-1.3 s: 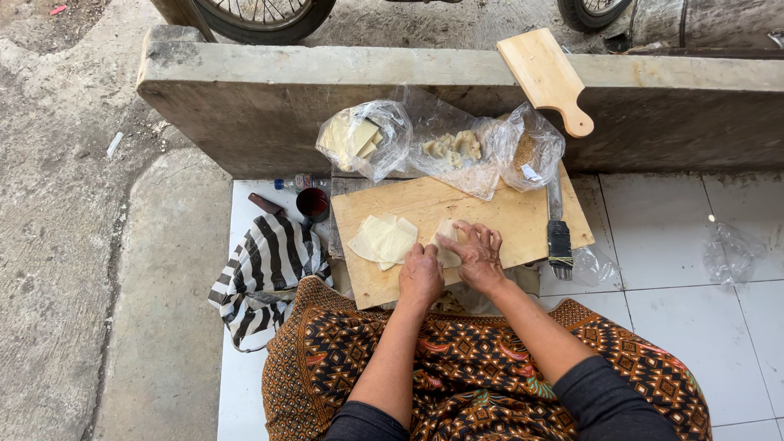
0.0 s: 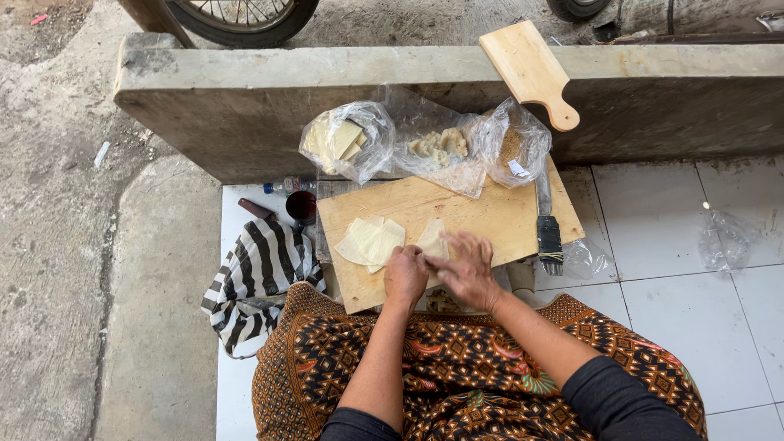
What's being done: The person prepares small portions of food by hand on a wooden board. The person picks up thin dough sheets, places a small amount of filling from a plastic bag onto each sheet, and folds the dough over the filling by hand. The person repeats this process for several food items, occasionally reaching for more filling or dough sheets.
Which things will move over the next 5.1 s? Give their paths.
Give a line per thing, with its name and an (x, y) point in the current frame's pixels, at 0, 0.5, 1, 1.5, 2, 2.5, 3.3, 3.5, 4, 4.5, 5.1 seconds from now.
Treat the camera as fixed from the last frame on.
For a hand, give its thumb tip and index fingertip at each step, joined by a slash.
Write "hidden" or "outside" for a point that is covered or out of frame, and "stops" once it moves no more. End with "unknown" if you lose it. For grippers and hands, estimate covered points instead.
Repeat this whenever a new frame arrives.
small white plastic spoon: (518, 169) (510, 174) (514, 169) (517, 164) (521, 159) (510, 174) (491, 201) (446, 246) (511, 159) hidden hidden
small dab of brown filling: hidden hidden hidden hidden hidden hidden hidden (439, 243) (427, 255) stops
left hand: (420, 255)/(419, 255) (419, 255)/(412, 258) (423, 255)/(413, 258) (423, 255)/(413, 258) (421, 256)/(413, 257) (421, 255)/(412, 253) (416, 259)/(408, 258) (415, 258)/(407, 258) (416, 260)/(406, 258) (409, 267)/(405, 260) (415, 261)/(412, 262)
right hand: (448, 278)/(432, 261) (511, 181)/(524, 172) (516, 156)/(513, 161) (495, 160)/(495, 160) (523, 158)/(527, 155) (500, 163)/(501, 161) (496, 195)/(495, 192) (449, 241)/(449, 239) (519, 158)/(521, 159) (498, 159)/(497, 157) (509, 160)/(510, 160)

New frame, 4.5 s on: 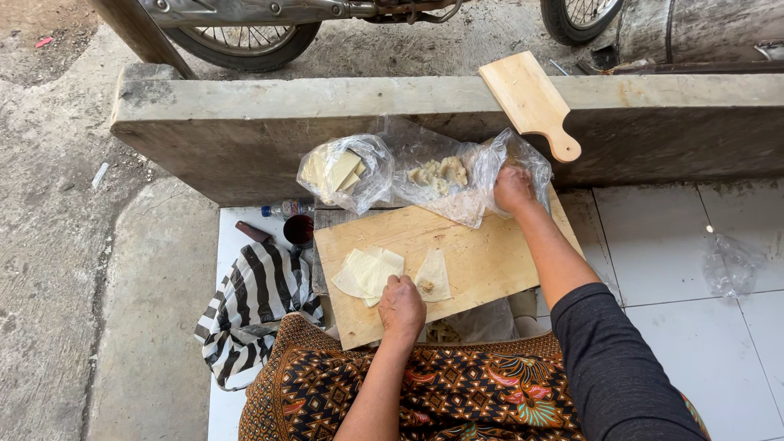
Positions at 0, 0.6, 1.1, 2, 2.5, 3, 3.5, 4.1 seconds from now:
small white plastic spoon: hidden hidden (514, 186) (441, 280) (511, 204) (514, 196) stops
left hand: (409, 294)/(406, 287) (416, 290)/(413, 290) (417, 285)/(413, 286) (416, 280)/(415, 277) (421, 277)/(420, 269) (422, 280)/(415, 274) (421, 280)/(420, 272) (424, 279)/(420, 280)
right hand: (501, 183)/(500, 181) (513, 185)/(514, 185) (516, 181)/(518, 177) (449, 278)/(446, 272) (522, 207)/(519, 200) (531, 210)/(544, 190) (444, 291)/(452, 287) (444, 291)/(452, 289)

